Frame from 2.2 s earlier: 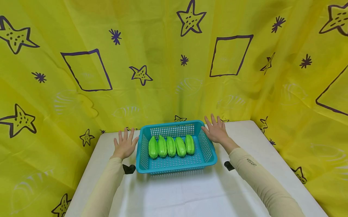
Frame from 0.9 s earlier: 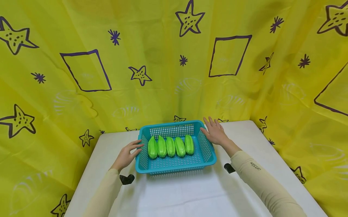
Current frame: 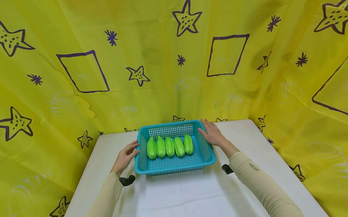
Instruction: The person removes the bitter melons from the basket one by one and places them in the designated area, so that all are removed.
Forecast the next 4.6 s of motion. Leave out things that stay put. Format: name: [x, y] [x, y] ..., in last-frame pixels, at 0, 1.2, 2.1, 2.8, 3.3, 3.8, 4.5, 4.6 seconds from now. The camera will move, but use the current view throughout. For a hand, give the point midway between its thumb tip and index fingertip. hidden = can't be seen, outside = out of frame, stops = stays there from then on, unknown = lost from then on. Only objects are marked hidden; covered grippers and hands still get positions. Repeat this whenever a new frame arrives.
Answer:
right hand: [203, 125] [195, 119] [188, 130] [189, 137] stops

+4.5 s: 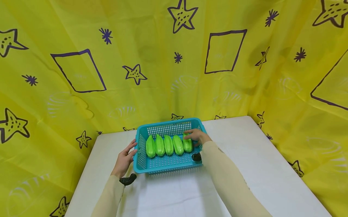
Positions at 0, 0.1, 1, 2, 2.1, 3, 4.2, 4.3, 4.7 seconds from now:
green bitter melon: [188, 143] [188, 143] [188, 143] [188, 137] [189, 135] [207, 126] [217, 135] [217, 136] [217, 140]
right hand: [187, 136] [186, 137] [187, 139] [186, 133] [186, 131] [206, 121] [218, 132] [217, 132] [217, 135]

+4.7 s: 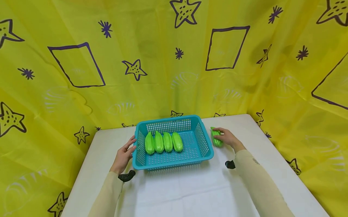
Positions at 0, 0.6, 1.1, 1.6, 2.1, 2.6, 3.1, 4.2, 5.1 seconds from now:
right hand: [216, 133] [215, 132] [215, 131] [217, 129] [217, 123] [212, 118] [205, 117] [192, 115] [186, 118]

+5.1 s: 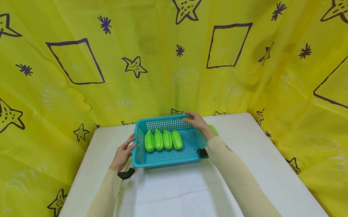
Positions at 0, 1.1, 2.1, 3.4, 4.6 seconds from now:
green bitter melon: [177, 140] [177, 140] [177, 140] [181, 136] [195, 120]
right hand: [186, 117] [179, 133] [177, 137] [180, 132] [196, 116]

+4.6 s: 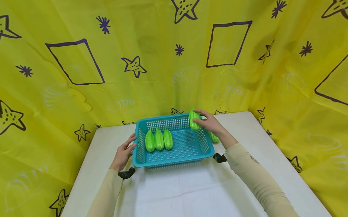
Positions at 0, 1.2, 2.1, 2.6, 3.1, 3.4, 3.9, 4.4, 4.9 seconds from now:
green bitter melon: [195, 120] [216, 119] [222, 131] stops
right hand: [196, 115] [219, 115] [224, 127] [225, 128] [224, 128] [226, 126] [226, 119] [219, 111] [209, 108]

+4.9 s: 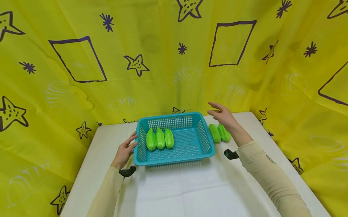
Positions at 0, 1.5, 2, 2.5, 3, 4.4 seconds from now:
right hand: [212, 107] [181, 111] [175, 118] [172, 122] [172, 128] [168, 136]

